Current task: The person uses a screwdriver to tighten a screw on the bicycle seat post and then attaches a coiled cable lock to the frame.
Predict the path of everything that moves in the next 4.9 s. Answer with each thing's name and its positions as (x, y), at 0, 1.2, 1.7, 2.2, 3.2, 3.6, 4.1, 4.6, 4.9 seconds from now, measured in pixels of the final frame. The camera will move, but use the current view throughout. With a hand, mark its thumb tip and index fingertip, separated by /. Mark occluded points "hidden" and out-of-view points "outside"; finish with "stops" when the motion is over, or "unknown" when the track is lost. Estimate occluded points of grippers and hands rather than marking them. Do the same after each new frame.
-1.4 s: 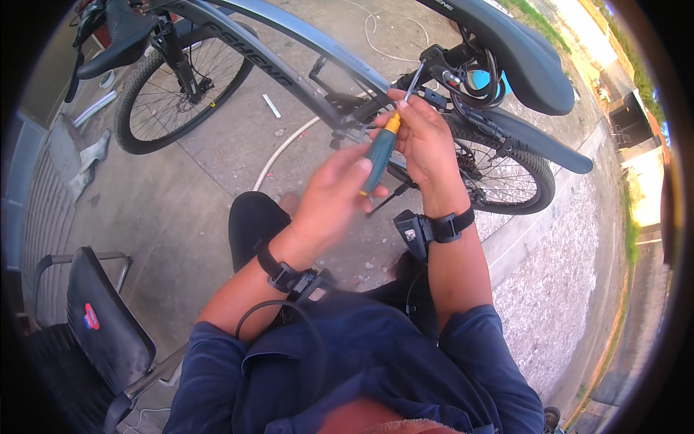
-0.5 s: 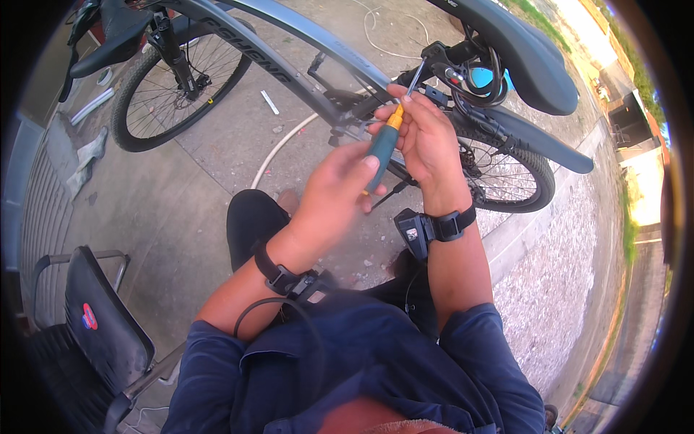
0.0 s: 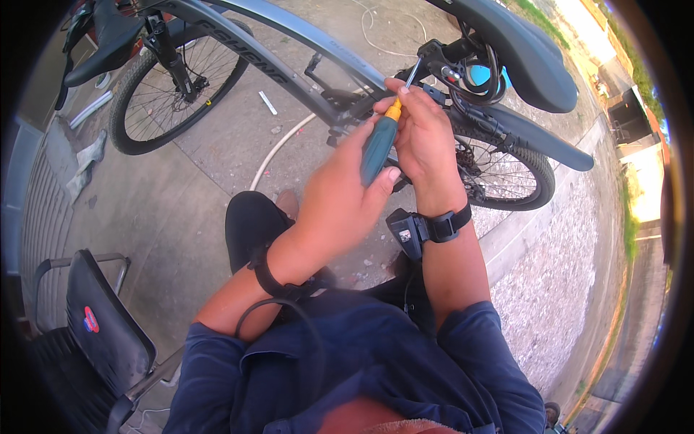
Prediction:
green and yellow screwdriver: (388, 124) (413, 64) (418, 68) (428, 65) (429, 57) (385, 16) (425, 22) (407, 32) (396, 38)
black coiled cable lock: (477, 72) (482, 75) (498, 78) (489, 73) (487, 70) (483, 67) stops
left hand: (390, 165)/(373, 127) (402, 99)/(400, 60) (408, 100)/(410, 64) (418, 95)/(420, 59) (417, 81)/(417, 50) (392, 39)/(385, 21) (435, 39)/(431, 38) stops
right hand: (405, 90)/(385, 85) (443, 114)/(453, 81) (477, 110)/(480, 94) (458, 93)/(465, 64) (454, 84)/(456, 63) (445, 63)/(441, 54) (444, 61)/(440, 57) stops

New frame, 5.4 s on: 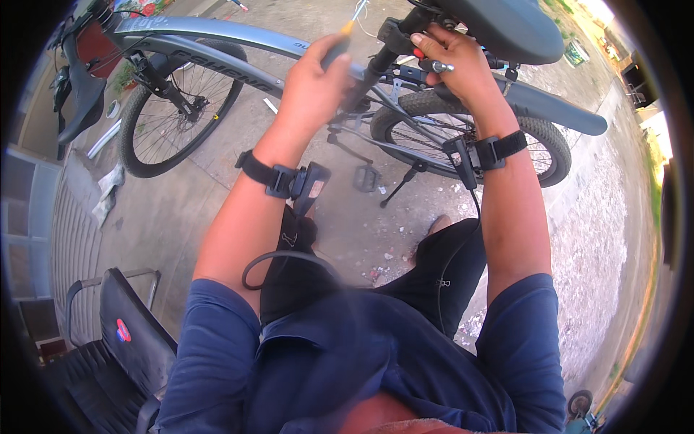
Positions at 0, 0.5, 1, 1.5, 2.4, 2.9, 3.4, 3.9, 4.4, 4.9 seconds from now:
green and yellow screwdriver: (340, 41) (341, 123) (345, 117) (351, 118) (352, 117) (352, 116) (354, 115) (356, 117) (355, 116) (343, 124)
left hand: (349, 58)/(344, 45) (337, 162)/(329, 127) (339, 156)/(334, 123) (350, 149)/(335, 130) (330, 127)/(345, 129) (331, 124)/(348, 127) (332, 121)/(352, 123) (334, 123)/(356, 127) (332, 118)/(356, 123) (340, 132)/(341, 129)

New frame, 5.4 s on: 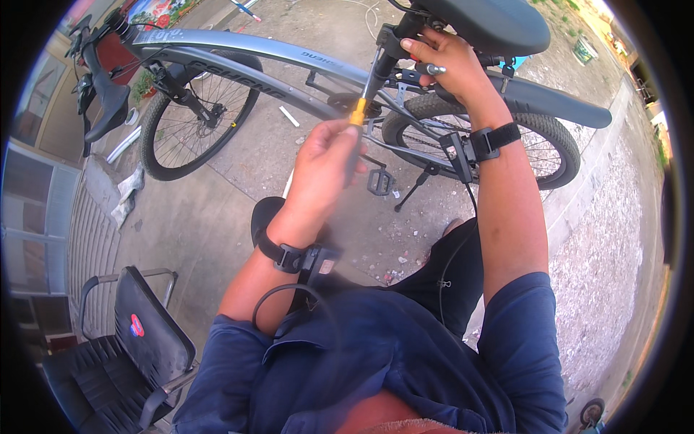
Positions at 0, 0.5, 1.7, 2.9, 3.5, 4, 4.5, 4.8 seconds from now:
left hand: (354, 131)/(354, 128) (355, 132)/(351, 127) (348, 127)/(356, 129) (337, 122)/(358, 129) (340, 119)/(361, 128) (338, 122)/(354, 128) stops

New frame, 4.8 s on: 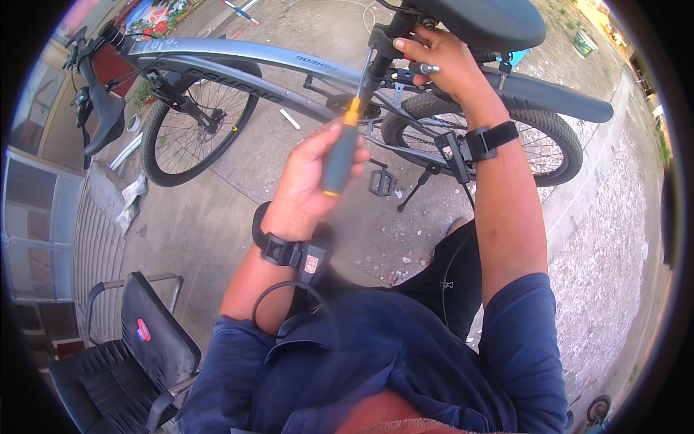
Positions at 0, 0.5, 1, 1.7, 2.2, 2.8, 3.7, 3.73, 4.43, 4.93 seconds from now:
green and yellow screwdriver: (349, 126) (330, 125) (364, 35) (365, 36) (365, 37) (365, 40) (361, 53) (361, 54) (361, 54) (355, 57)
black lock bracket with red button: (385, 40) (385, 39) (389, 45) (390, 47) (390, 47) (390, 52) (385, 65) stops
left hand: (330, 124)/(347, 128) (357, 125)/(357, 121) (390, 30)/(387, 29) (387, 32)/(385, 32) (387, 32)/(384, 34) (388, 34)/(385, 37) (380, 45)/(379, 47) stops
right hand: (395, 42)/(401, 35) (395, 42)/(402, 38) (394, 41)/(400, 37) (396, 42)/(401, 39) (397, 42)/(400, 37) (393, 55)/(405, 41) (386, 66)/(402, 53) (385, 69)/(401, 55) (421, 57)/(418, 56) (427, 73)/(413, 54)

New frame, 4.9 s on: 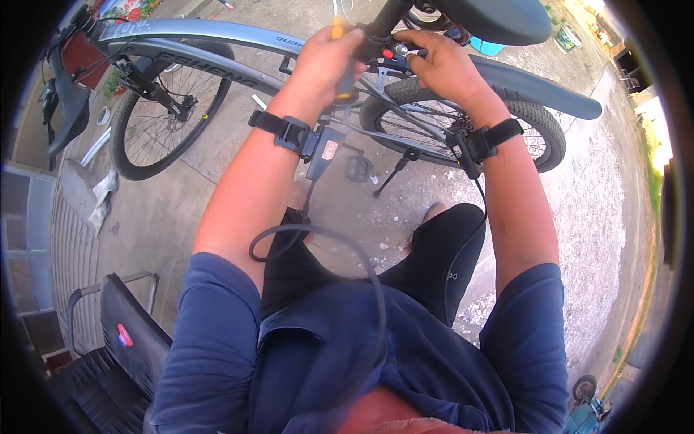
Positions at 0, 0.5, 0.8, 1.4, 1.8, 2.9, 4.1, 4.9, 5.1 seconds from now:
green and yellow screwdriver: (338, 39) (307, 71) (301, 88) (302, 102) (303, 106) (338, 44) (352, 47) (342, 46) (343, 46)
black coiled cable lock: (437, 22) (436, 22) (437, 21) (436, 20) (437, 19) (427, 28) (415, 20) (411, 17) (410, 13)
left hand: (364, 33)/(361, 33) (331, 65)/(327, 62) (323, 81)/(321, 78) (321, 97)/(319, 93) (322, 102)/(321, 97) (366, 46)/(350, 30) (380, 47)/(370, 36) (375, 41)/(370, 34) (368, 38)/(365, 34)
right hand: (413, 59)/(399, 39) (397, 55)/(395, 33) (400, 55)/(398, 34) (406, 52)/(398, 32) (407, 62)/(404, 39) (395, 50)/(388, 48) (403, 41)/(394, 43) stops

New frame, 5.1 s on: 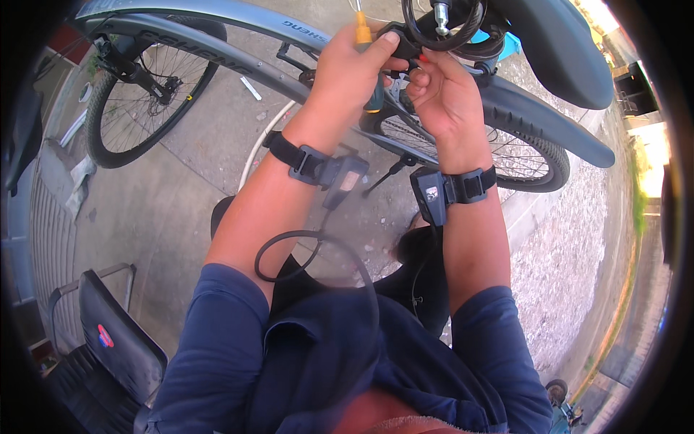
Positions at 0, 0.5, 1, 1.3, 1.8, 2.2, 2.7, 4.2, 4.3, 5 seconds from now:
green and yellow screwdriver: (363, 43) (366, 40) (372, 42) (374, 38) (375, 32) (371, 32) (331, 68) (331, 144) (332, 145) (348, 128)
left hand: (396, 40)/(390, 33) (394, 29)/(391, 31) (405, 43)/(396, 27) (406, 40)/(399, 26) (414, 36)/(404, 33) (401, 36)/(397, 31) (355, 73)/(348, 59) (333, 163)/(330, 135) (336, 161)/(334, 133) (351, 143)/(351, 117)
right hand: (429, 48)/(424, 47) (420, 49)/(417, 49) (416, 41)/(412, 40) (426, 46)/(414, 42) (432, 55)/(420, 51) (431, 47)/(417, 46) (422, 47)/(421, 50) (411, 62)/(411, 53) (410, 71)/(412, 68) (366, 69)/(353, 65)

